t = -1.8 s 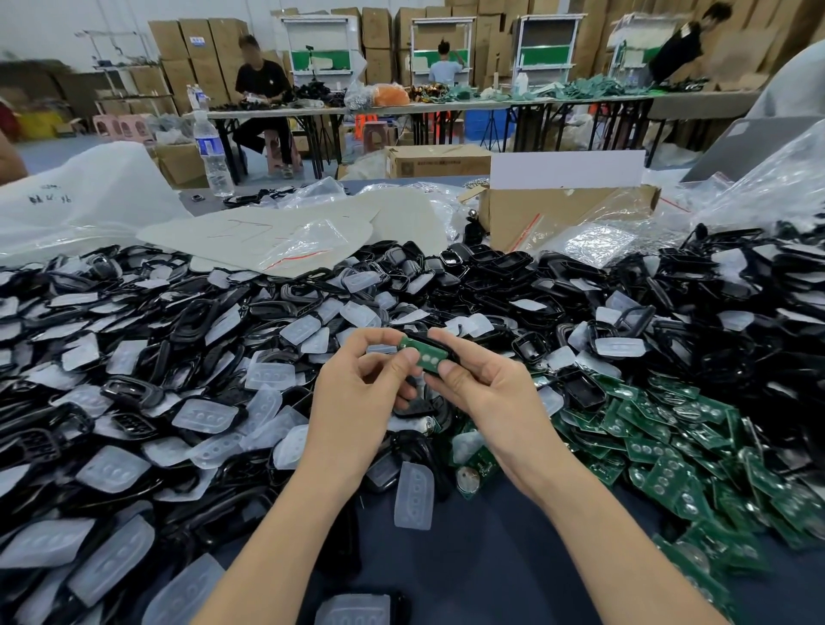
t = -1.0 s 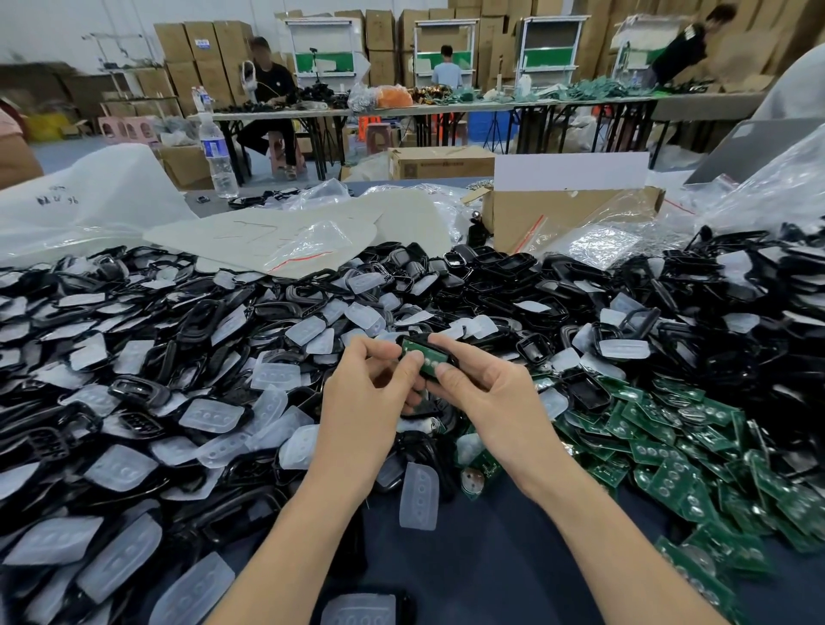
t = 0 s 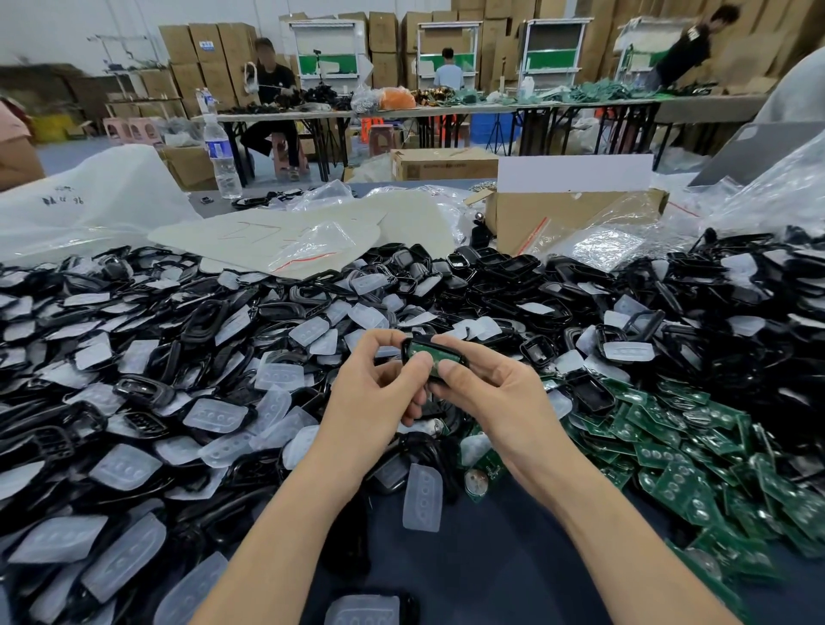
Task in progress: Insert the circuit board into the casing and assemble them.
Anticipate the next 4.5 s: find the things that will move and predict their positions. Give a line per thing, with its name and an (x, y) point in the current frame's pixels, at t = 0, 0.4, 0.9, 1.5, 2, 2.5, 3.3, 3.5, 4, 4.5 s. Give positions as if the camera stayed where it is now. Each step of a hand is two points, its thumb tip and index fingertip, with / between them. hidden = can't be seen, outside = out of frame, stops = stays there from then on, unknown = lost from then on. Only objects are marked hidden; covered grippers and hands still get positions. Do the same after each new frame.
green circuit board: (434, 357) (436, 359) (431, 346) (367, 338) (363, 336) (352, 338) (373, 325) (387, 325) (406, 338) (412, 356)
black casing half: (436, 352) (436, 355) (429, 343) (364, 338) (362, 336) (350, 338) (373, 329) (383, 328) (401, 341) (408, 356)
black casing half with translucent button pad: (370, 611) (370, 611) (370, 611) (370, 611) (370, 618) (416, 441) (458, 357) (465, 353) (473, 355) (465, 362)
left hand: (425, 353)/(413, 345) (424, 349)/(421, 356) (428, 346)/(426, 339) (354, 329)/(348, 320) (350, 325)/(346, 320) (340, 324)/(354, 336) (379, 326)/(385, 322) (394, 328)/(404, 318) (407, 339)/(413, 313) (410, 351)/(414, 363)
right hand: (440, 363)/(431, 338) (441, 363)/(430, 339) (437, 362)/(433, 349) (369, 475)/(369, 476) outside/(355, 582) (402, 446)/(410, 433) (437, 361)/(440, 359) (445, 356)/(447, 349) (456, 352)/(442, 340) (440, 364)/(425, 351)

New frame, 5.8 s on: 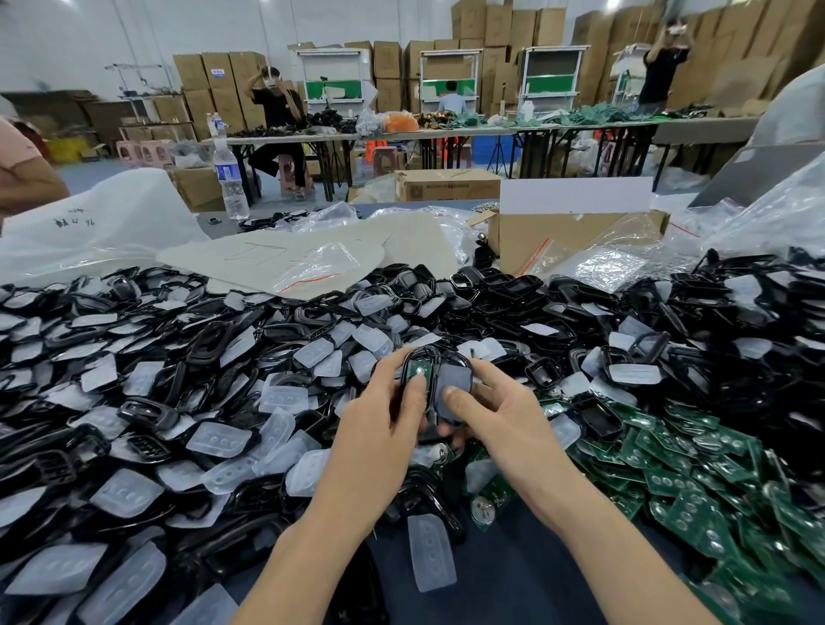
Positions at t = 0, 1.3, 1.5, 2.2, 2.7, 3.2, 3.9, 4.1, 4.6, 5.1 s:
black casing half: (415, 380) (417, 379) (418, 381) (426, 380) (433, 377) (449, 377) (446, 390) stops
left hand: (425, 384)/(428, 349) (425, 386)/(423, 350) (427, 385)/(423, 350) (434, 391)/(428, 343) (434, 392)/(431, 342) (440, 409)/(454, 348) (450, 400)/(445, 376) (449, 397)/(449, 373) stops
right hand: (441, 388)/(434, 370) (442, 388)/(429, 371) (441, 390)/(427, 373) (443, 393)/(426, 379) (442, 386)/(434, 349) (440, 391)/(438, 358) (460, 368)/(435, 377) (460, 368)/(437, 376) stops

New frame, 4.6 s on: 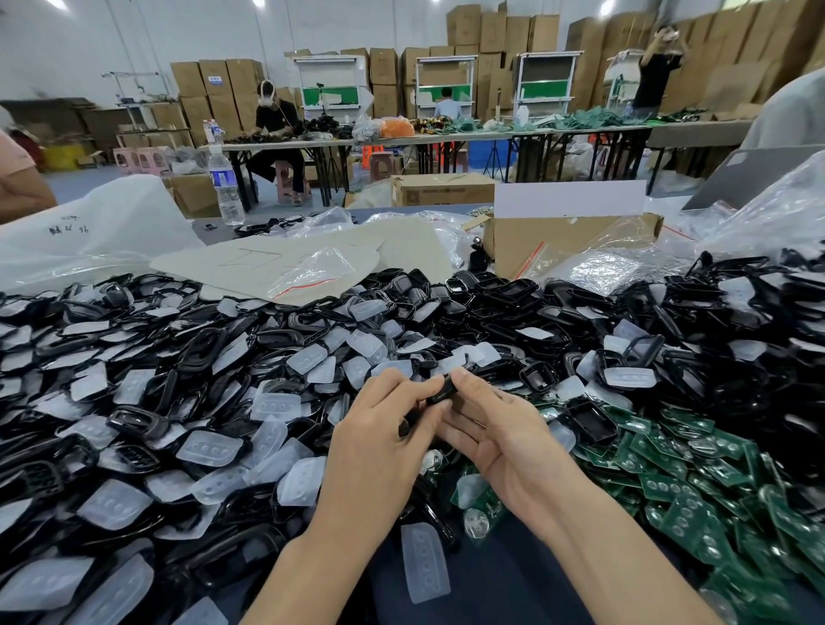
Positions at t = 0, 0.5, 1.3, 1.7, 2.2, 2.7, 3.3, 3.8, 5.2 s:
black casing half: (436, 397) (437, 391) (433, 384) (430, 388) (431, 385) (433, 372) (436, 385) (438, 386) (431, 384)
black casing half with translucent button pad: (440, 392) (439, 386) (434, 379) (431, 383) (432, 380) (434, 365) (437, 380) (439, 382) (429, 379)
left hand: (442, 402)/(442, 376) (447, 399)/(443, 375) (423, 390)/(431, 377) (413, 392)/(423, 384) (423, 377)/(432, 369) (412, 375)/(425, 368) (441, 393)/(435, 370) (440, 393)/(436, 374) (417, 363)/(441, 363)
right hand: (454, 376)/(429, 381) (453, 372)/(433, 378) (448, 375)/(433, 368) (437, 384)/(430, 377) (443, 379)/(434, 368) (472, 365)/(432, 352) (457, 369)/(427, 354) (451, 370)/(420, 353) (433, 386)/(421, 363)

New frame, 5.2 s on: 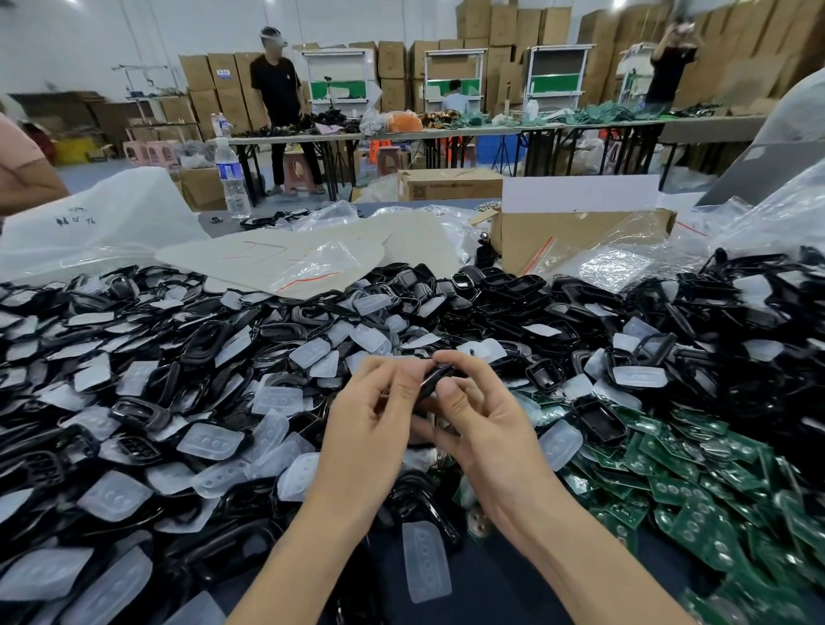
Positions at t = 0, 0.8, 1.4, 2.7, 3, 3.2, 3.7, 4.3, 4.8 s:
black casing half: (434, 380) (436, 380) (441, 379) (439, 374) (439, 376) (443, 382) (449, 373) stops
black casing half with translucent button pad: (433, 375) (437, 375) (442, 374) (441, 367) (441, 370) (445, 377) (450, 367) stops
left hand: (421, 358)/(446, 358) (421, 381)/(434, 357) (413, 381)/(437, 356) (431, 367)/(431, 358) (430, 375)/(432, 375) (426, 385)/(434, 387) (441, 374)/(437, 357) (443, 377)/(449, 358) (441, 382)/(450, 367)
right hand: (437, 382)/(425, 359) (458, 360)/(409, 368) (465, 360)/(414, 365) (449, 376)/(439, 353) (448, 377)/(440, 368) (453, 385)/(443, 380) (463, 376)/(450, 373) (474, 355)/(431, 347) (470, 355)/(430, 347)

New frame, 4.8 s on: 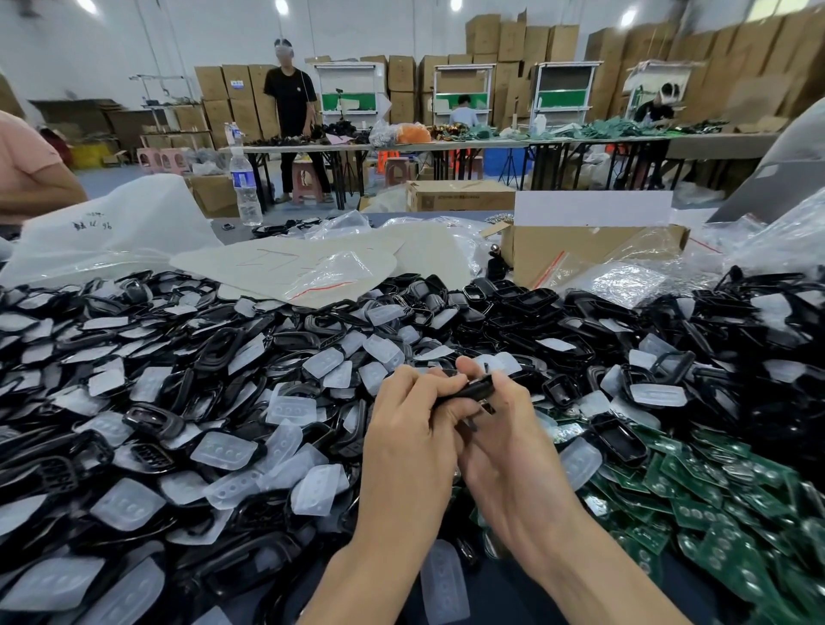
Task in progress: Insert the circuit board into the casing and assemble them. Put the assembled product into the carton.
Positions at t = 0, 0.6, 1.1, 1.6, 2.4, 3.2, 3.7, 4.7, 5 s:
black casing half: (469, 392) (471, 389) (470, 390) (474, 393) (476, 390) (465, 390) (469, 390) (715, 466) outside
black casing half with translucent button pad: (470, 387) (473, 382) (471, 385) (474, 387) (477, 385) (466, 387) (470, 386) (723, 456) outside
left hand: (459, 397)/(468, 382) (476, 397)/(473, 374) (455, 397)/(461, 388) (478, 396)/(471, 379) (473, 397)/(465, 391) (458, 393)/(477, 377) (460, 396)/(480, 379) (684, 458)/(701, 427) outside
right hand: (489, 370)/(448, 361) (499, 367)/(454, 355) (489, 369)/(454, 365) (492, 370)/(446, 374) (489, 372)/(452, 372) (479, 363)/(438, 376) (478, 372)/(433, 379) (795, 481)/(704, 468) outside

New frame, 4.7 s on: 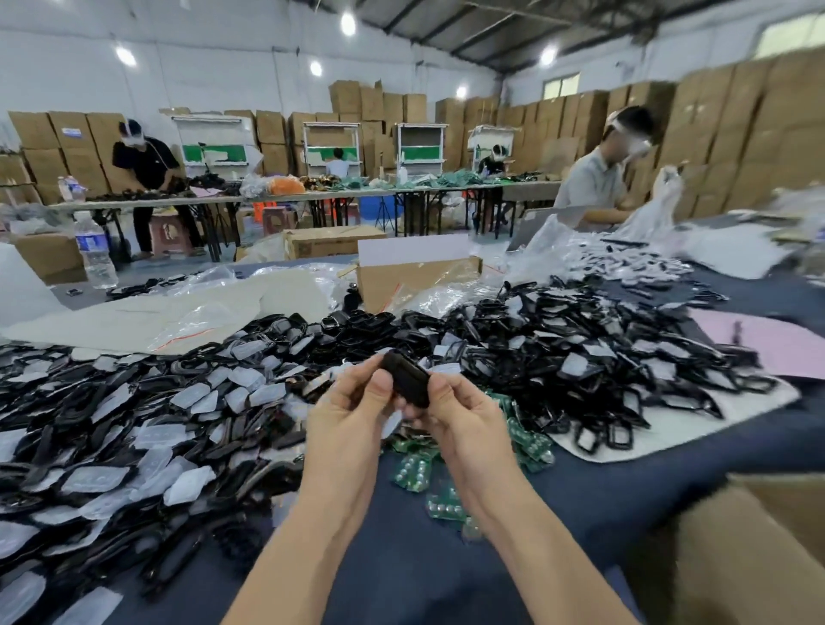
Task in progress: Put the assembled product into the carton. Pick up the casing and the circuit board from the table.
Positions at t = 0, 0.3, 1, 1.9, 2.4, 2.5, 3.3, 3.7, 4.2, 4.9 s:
black casing half: (405, 379) (650, 366) hidden hidden hidden hidden hidden hidden hidden hidden
black casing half with translucent button pad: (407, 374) (654, 362) hidden hidden hidden hidden hidden hidden hidden hidden
green circuit board: hidden hidden hidden hidden hidden hidden (409, 439) (312, 386) (259, 375) (289, 384)
black casing half: hidden hidden hidden hidden hidden hidden hidden (360, 328) (310, 377) (328, 375)
left hand: (386, 377)/(397, 362) (629, 347)/(633, 342) (787, 381)/(822, 388) (452, 489)/(452, 453) (472, 510)/(460, 461) (471, 488)/(459, 471) (423, 433)/(429, 426) (322, 396)/(326, 379) (260, 376)/(265, 365) (291, 381)/(296, 375)
right hand: (429, 376)/(412, 386) (681, 372)/(616, 360) (740, 407)/(730, 387) (423, 324)/(392, 329) (374, 336)/(371, 330) (370, 339)/(369, 330) (354, 337)/(359, 341) (350, 330)/(341, 323) (317, 388)/(303, 361) (313, 382)/(308, 369)

